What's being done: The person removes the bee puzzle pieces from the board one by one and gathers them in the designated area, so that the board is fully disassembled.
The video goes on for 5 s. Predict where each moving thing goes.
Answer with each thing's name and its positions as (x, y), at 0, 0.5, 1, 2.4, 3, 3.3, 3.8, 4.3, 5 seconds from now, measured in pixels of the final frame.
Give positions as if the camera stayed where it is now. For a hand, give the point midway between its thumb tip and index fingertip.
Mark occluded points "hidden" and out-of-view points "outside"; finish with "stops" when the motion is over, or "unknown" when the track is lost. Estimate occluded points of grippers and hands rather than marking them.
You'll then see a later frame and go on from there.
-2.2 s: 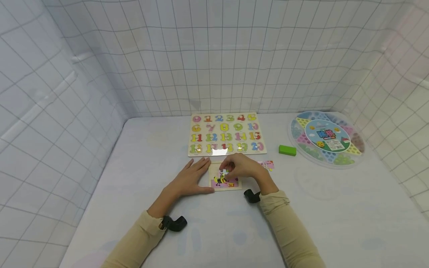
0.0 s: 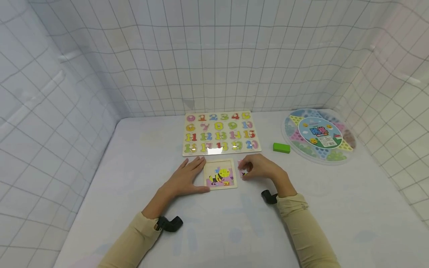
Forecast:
right hand: (234, 174) (215, 173) stops

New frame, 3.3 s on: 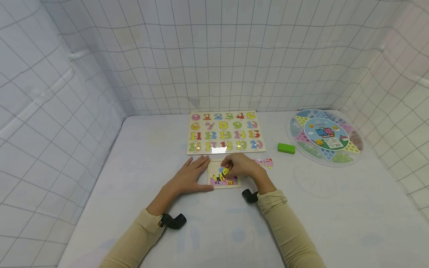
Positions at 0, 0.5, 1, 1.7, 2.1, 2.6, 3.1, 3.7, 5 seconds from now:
puzzle piece with bee's striped body and blue wing: (223, 173) (223, 173) (223, 173) (222, 173) (222, 173) (222, 173) (223, 173) (225, 172) (257, 170)
right hand: (216, 173) (216, 173) (217, 173) (217, 173) (217, 172) (217, 172) (217, 172) (219, 172) (251, 170)

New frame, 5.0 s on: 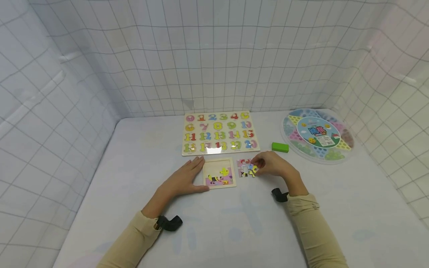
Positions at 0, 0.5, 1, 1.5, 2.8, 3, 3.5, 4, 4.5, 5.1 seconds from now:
right hand: (246, 170) (248, 171) (247, 172) (247, 171) (217, 173) stops

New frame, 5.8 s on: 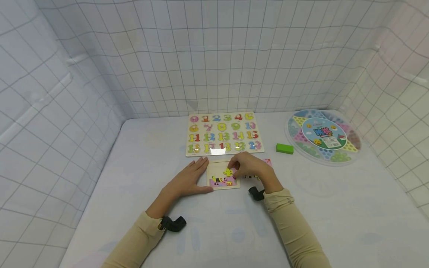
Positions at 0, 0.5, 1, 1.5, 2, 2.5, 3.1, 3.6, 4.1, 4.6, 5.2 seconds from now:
puzzle piece with yellow bee face: (229, 173) (228, 171) (228, 171) (229, 171) (238, 174) (259, 173) (266, 173) stops
right hand: (224, 174) (223, 173) (223, 172) (224, 173) (234, 174) (254, 173) (262, 173) (262, 173) (260, 172) (238, 172) (211, 179)

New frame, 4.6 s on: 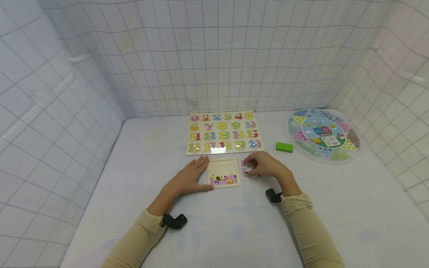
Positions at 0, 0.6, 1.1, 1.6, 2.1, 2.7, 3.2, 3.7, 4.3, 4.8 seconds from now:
right hand: (238, 170) (212, 178) (208, 181) stops

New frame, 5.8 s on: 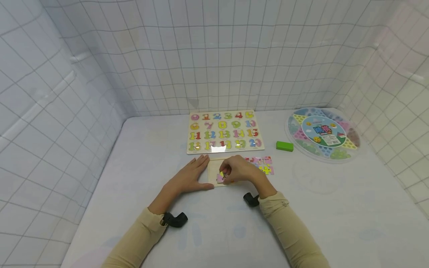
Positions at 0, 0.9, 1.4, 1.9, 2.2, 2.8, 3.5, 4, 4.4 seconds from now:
pink corner puzzle piece with yellow and black tip: (221, 178) (248, 179) (248, 180) (248, 181) (248, 181) (248, 180) hidden hidden hidden
right hand: (216, 179) (242, 180) (242, 182) (241, 182) (241, 182) (238, 179) (217, 179) stops

